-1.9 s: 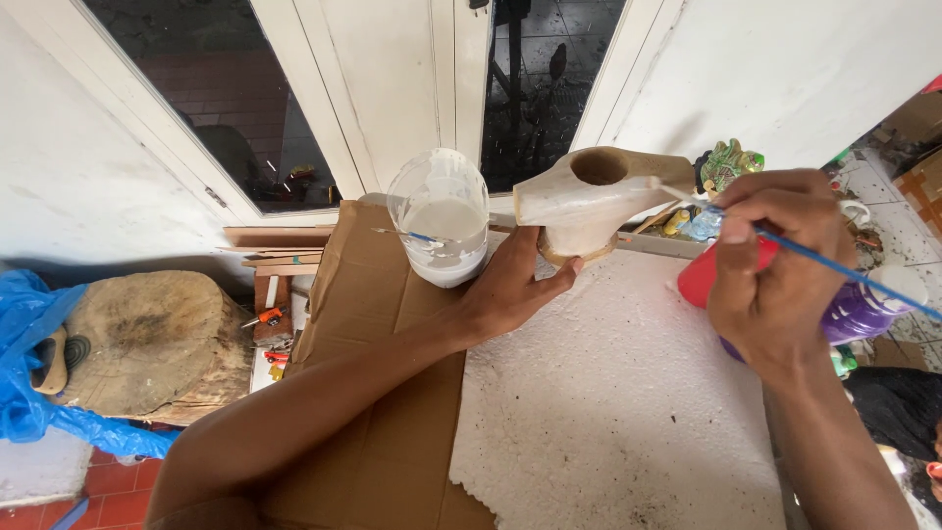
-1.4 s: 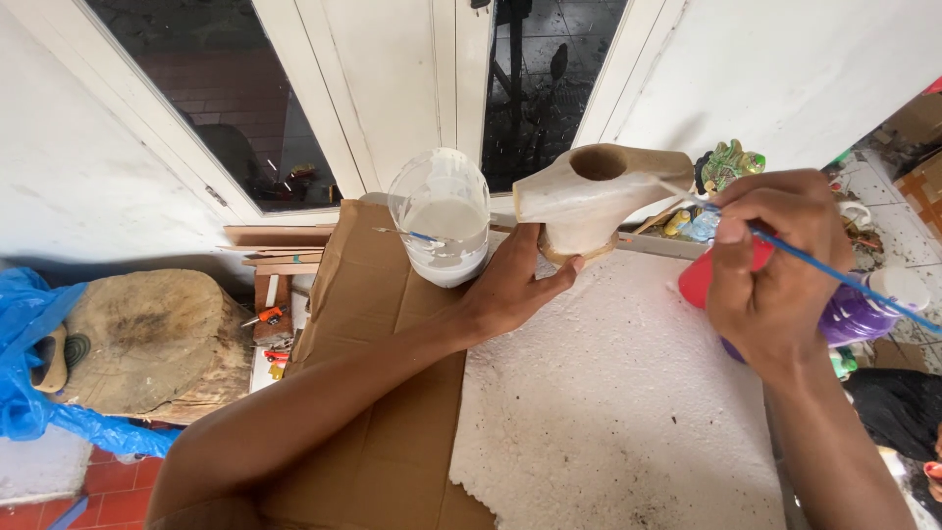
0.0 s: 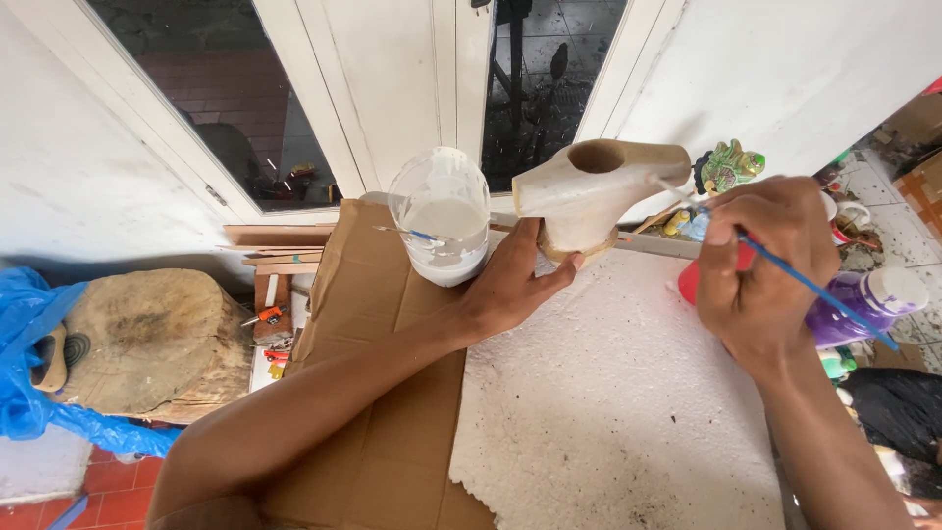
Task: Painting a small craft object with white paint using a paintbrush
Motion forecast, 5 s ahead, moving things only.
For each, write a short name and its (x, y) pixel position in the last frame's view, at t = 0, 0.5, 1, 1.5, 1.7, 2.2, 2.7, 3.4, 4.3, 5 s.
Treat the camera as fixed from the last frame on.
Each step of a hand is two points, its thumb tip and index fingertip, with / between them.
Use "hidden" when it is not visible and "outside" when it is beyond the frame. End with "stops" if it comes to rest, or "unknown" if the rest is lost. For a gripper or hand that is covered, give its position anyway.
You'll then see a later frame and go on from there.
carved wooden torso piece: (590, 194) (588, 192) (591, 192) (593, 195) (592, 196) (591, 195) (592, 194) (592, 194) (599, 198) (601, 215)
long blue-handled paintbrush: (777, 262) (792, 257) (804, 247) (812, 248) (773, 259) (771, 267) (786, 260) (782, 287) (820, 269) (800, 280)
left hand: (578, 257)/(558, 231) (576, 258)/(558, 231) (578, 258)/(560, 226) (578, 259)/(564, 221) (579, 259)/(562, 221) (578, 259)/(560, 227) (577, 258)/(561, 228) (579, 258)/(562, 220) (586, 255)/(582, 218) (591, 264)/(589, 218)
right hand: (730, 224)/(721, 223) (755, 209)/(736, 222) (775, 213)/(750, 202) (771, 205)/(759, 199) (724, 218)/(715, 220) (716, 224)/(708, 220) (745, 225)/(731, 221) (714, 236)/(701, 244) (799, 253)/(807, 241) (762, 260)/(764, 257)

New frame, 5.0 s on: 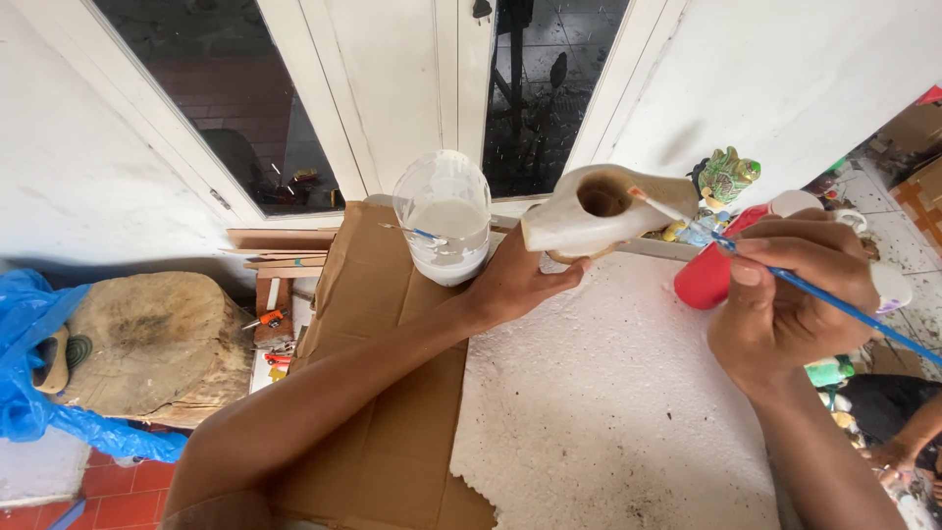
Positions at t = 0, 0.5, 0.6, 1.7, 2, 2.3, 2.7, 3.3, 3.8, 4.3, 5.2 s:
carved wooden torso piece: (598, 216) (589, 253) (585, 261) (586, 277) (579, 272) (574, 270) (573, 266) (567, 261) (564, 265) (562, 259) (584, 239)
long blue-handled paintbrush: (786, 275) (723, 311) (677, 315) (466, 190) (465, 188) (464, 189) (467, 182) (486, 179) (482, 177) (547, 171) (776, 272)
left hand: (588, 264)/(587, 219) (600, 281)/(600, 217) (604, 269)/(609, 233) (572, 273)/(578, 242) (568, 256)/(568, 256) (559, 250)/(561, 253) (555, 257)/(567, 239) (561, 254)/(562, 206) (566, 253)/(571, 204) (564, 249)/(563, 228) (568, 252)/(550, 186)
right hand: (749, 257)/(753, 254) (702, 291)/(665, 271) (642, 293)/(632, 275) (468, 199)/(465, 202) (465, 202)/(462, 203) (467, 202)/(464, 204) (468, 199)/(472, 197) (487, 186)/(477, 185) (476, 180)/(482, 183) (505, 170)/(502, 168) (708, 248)/(722, 246)

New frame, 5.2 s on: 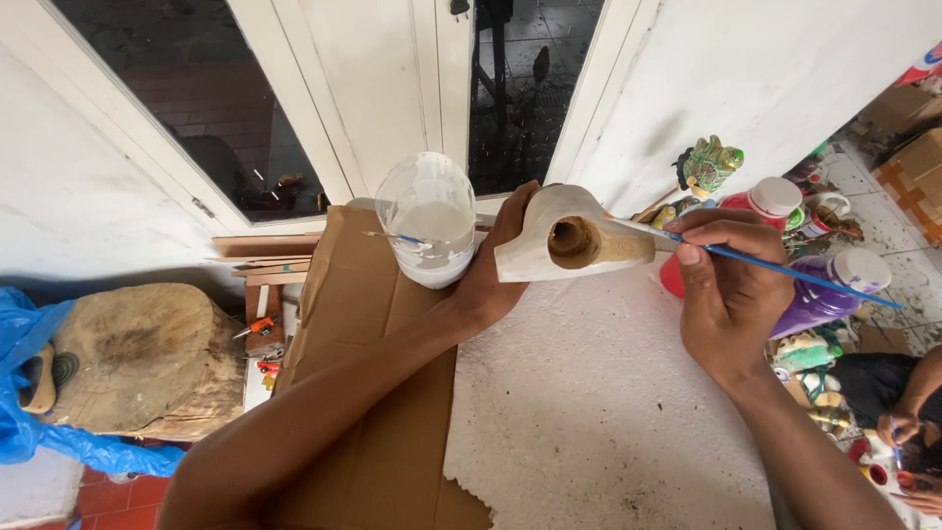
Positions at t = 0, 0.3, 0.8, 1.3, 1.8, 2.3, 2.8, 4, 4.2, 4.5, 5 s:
long blue-handled paintbrush: (755, 262) (755, 272) (762, 283) (756, 282) (758, 281) (781, 276) (790, 285) (751, 293) (765, 285) (789, 300) (791, 282)
right hand: (688, 241)/(702, 238) (689, 251)/(699, 246) (694, 260)/(704, 257) (682, 258)/(689, 252) (688, 259)/(698, 250) (708, 247)/(712, 243) (718, 248)/(721, 246) (682, 261)/(686, 258) (706, 253)/(696, 258) (709, 259)/(710, 259) (717, 246)/(716, 244)

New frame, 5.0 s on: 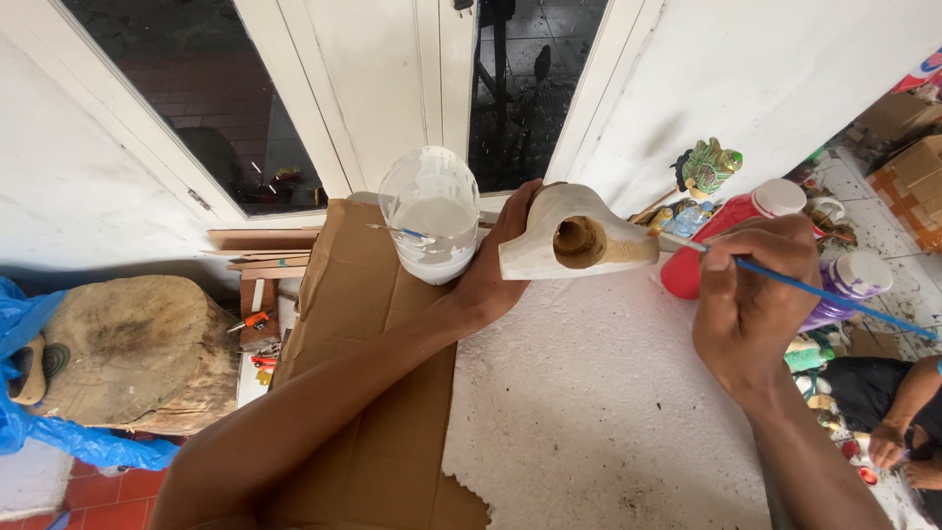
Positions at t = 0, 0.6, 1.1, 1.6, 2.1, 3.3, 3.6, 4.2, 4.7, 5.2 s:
carved wooden torso piece: (574, 234) (552, 245) (548, 270) (547, 267) (548, 262) (553, 245) (575, 236) stops
long blue-handled paintbrush: (795, 283) (627, 218) (451, 191) (448, 181) (451, 165) (554, 166) (754, 220) (770, 274) (778, 290) (791, 292)
left hand: (556, 240)/(541, 182) (551, 243)/(541, 187) (540, 250)/(546, 234) (540, 252)/(545, 230) (543, 250)/(548, 223) (543, 233)/(545, 195) (555, 242)/(536, 180) stops
right hand: (722, 246)/(720, 244) (560, 213)/(560, 208) (445, 200)/(454, 204) (444, 193)/(465, 199) (441, 172)/(462, 184) (496, 163)/(495, 155) (684, 192)/(687, 192) (712, 257)/(721, 253) (713, 261)/(718, 261) (730, 259)/(728, 259)

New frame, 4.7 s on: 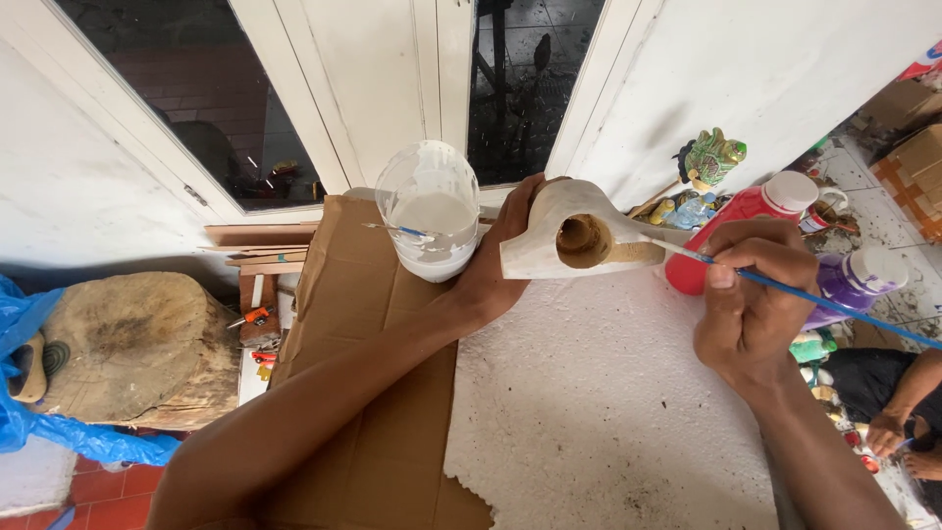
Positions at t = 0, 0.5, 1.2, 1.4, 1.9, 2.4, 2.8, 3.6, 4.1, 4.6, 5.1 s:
long blue-handled paintbrush: (790, 290) (804, 292) (805, 290) (800, 274) (802, 295) (805, 294) (800, 294) (799, 295) (799, 292) (775, 287) (803, 293)
right hand: (723, 260)/(727, 260) (741, 257)/(738, 257) (741, 258)/(745, 253) (744, 248)/(749, 245) (726, 261)/(727, 258) (736, 261)/(738, 256) (730, 263)/(738, 260) (745, 263)/(755, 266) (732, 265)/(730, 268) (706, 261)/(710, 255) (731, 259)/(734, 257)

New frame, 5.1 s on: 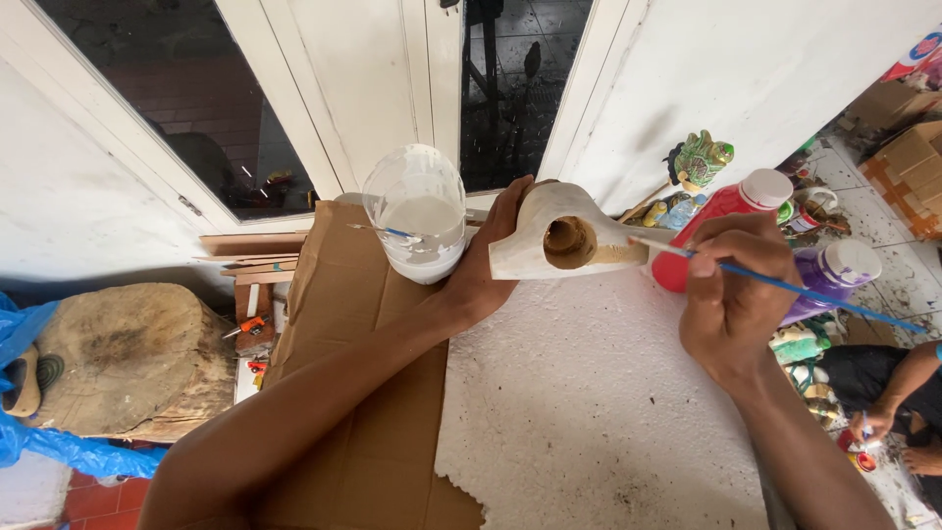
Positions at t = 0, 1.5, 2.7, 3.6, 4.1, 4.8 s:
carved wooden torso piece: (564, 234) (538, 268) (562, 240) stops
long blue-handled paintbrush: (777, 283) (431, 176) (748, 274) (744, 323) (752, 318) (762, 320)
left hand: (544, 244)/(529, 178) (532, 247)/(524, 239) (558, 250)/(530, 178) stops
right hand: (707, 251)/(711, 250) (433, 191)/(457, 194) (691, 250)/(704, 245) (694, 286)/(694, 283) (701, 281)/(696, 273) (705, 289)/(700, 286)

